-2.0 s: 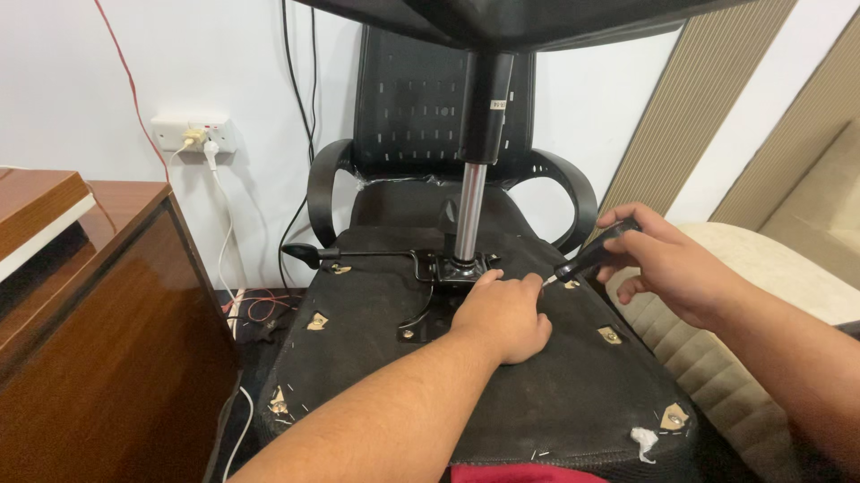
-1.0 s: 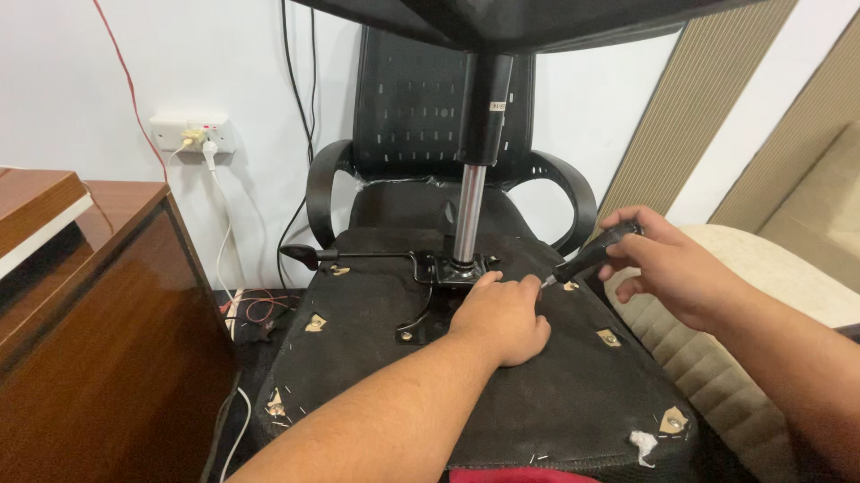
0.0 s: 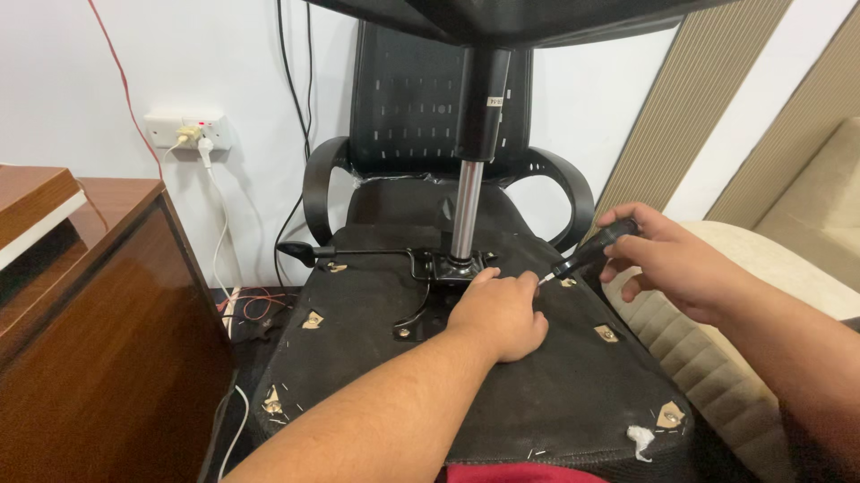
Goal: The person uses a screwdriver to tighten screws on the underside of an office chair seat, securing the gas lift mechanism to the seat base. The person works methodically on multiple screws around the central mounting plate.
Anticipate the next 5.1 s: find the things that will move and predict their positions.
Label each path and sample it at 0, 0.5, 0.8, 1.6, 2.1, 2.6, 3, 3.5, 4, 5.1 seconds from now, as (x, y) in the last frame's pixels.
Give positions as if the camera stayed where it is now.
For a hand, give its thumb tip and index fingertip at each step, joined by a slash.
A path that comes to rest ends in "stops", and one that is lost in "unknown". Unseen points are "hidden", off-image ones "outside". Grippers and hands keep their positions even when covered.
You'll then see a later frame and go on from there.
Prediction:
right hand: (615, 242)/(601, 231) (615, 226)/(603, 240) (619, 235)/(605, 233) (618, 225)/(600, 234) (614, 227)/(597, 245) (617, 246)/(606, 226) (624, 241)/(608, 229) (609, 234)/(600, 248) (624, 245)/(603, 237) (621, 215)/(596, 247)

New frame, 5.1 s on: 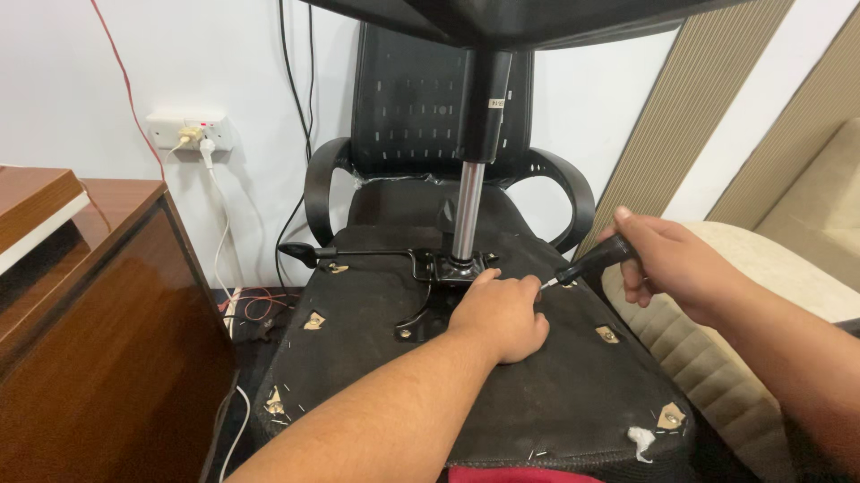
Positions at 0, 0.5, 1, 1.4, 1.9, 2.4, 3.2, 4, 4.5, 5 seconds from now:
right hand: (621, 215)/(596, 246) (617, 233)/(601, 232) (609, 228)/(604, 254) (609, 237)/(603, 255) (620, 235)/(607, 227) (612, 234)/(603, 250) (610, 233)/(597, 236) (613, 237)/(598, 228) (610, 231)/(601, 253) (606, 237)/(595, 241)

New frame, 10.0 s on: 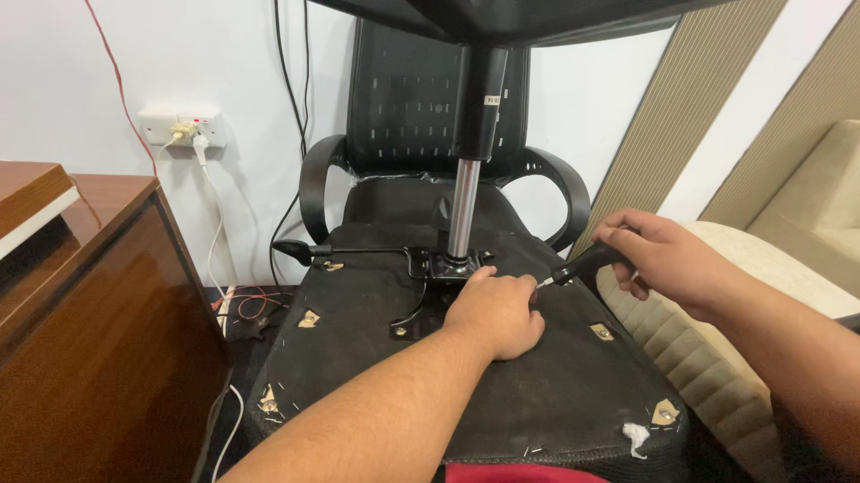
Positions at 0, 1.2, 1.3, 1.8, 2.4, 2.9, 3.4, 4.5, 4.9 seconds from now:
right hand: (602, 233)/(593, 244) (603, 224)/(591, 237) (614, 233)/(602, 224) (612, 216)/(592, 244) (616, 225)/(601, 233) (608, 228)/(596, 238) (607, 238)/(601, 235) (616, 225)/(605, 249) (614, 235)/(600, 247)

